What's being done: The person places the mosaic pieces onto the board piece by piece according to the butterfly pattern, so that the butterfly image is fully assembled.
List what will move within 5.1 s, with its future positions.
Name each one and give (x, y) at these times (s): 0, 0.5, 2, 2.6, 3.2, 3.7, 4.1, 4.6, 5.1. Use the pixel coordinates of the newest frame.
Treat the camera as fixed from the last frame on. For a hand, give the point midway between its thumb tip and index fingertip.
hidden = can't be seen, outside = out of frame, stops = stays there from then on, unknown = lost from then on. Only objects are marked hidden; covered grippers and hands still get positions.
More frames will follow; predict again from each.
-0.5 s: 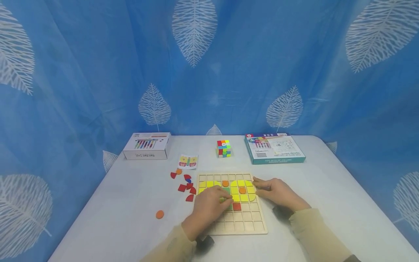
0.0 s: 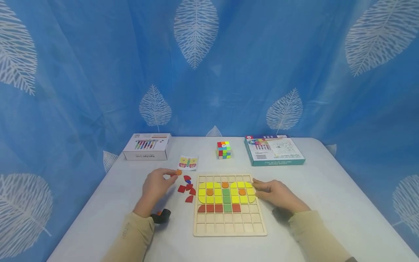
red square tile: (182, 189) (182, 189) (180, 181) (198, 179) (239, 207) (248, 209) stops
left hand: (177, 176) (178, 179) (182, 183) (199, 183) (242, 210) (251, 215) (250, 213) stops

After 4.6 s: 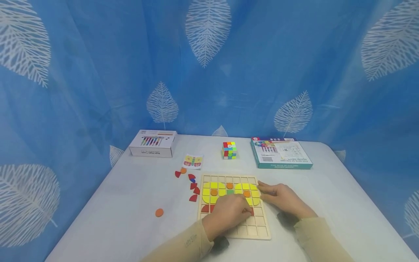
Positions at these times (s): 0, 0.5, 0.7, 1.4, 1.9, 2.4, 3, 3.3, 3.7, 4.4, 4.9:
red quarter-circle tile: (191, 177) (191, 177) (191, 177) (192, 176) (192, 176) (193, 174) (241, 208) (254, 216) (257, 214) stops
left hand: (253, 217) (253, 214) (241, 196) (193, 176) (191, 178) (193, 177) (243, 209) (255, 219) (259, 216) stops

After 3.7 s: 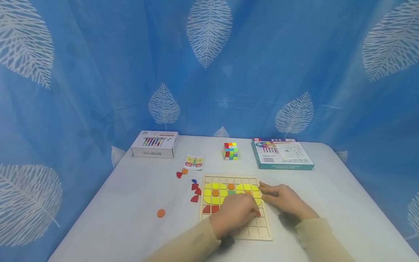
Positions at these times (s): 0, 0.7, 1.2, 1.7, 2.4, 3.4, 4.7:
left hand: (260, 216) (263, 216) (263, 217) (252, 206) (174, 189) (176, 195) (180, 179)

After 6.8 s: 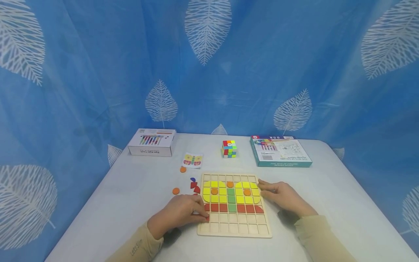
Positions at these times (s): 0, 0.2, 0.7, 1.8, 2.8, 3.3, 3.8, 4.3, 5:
orange round tile: (183, 169) (183, 169) (183, 169) (182, 176) (216, 218) stops
left hand: (209, 222) (208, 221) (205, 208) (183, 178) (219, 221) (218, 222) (218, 221) (218, 220) (193, 188)

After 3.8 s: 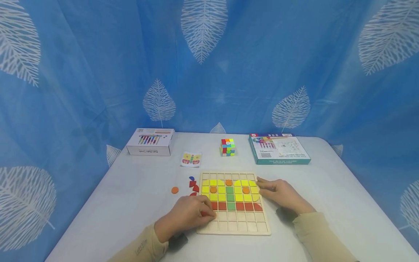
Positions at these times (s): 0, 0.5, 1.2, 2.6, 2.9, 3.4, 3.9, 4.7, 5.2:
red quarter-circle tile: (192, 183) (192, 183) (192, 183) (207, 192) (221, 214) stops
left hand: (216, 220) (217, 219) (192, 187) (209, 197) (225, 218) (225, 222) (225, 219) (207, 198) (195, 199)

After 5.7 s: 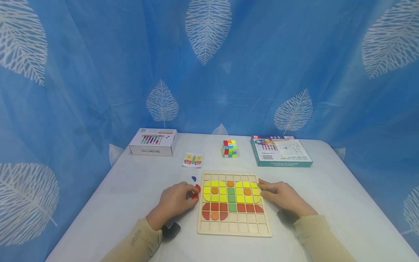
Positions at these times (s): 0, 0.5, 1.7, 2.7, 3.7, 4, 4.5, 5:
blue semicircle tile: (194, 178) (194, 178) (195, 183) (191, 186) (189, 188) (189, 190) (202, 194) (233, 216)
left hand: (199, 199) (199, 200) (195, 186) (190, 190) (190, 192) (189, 194) (202, 198) (235, 221)

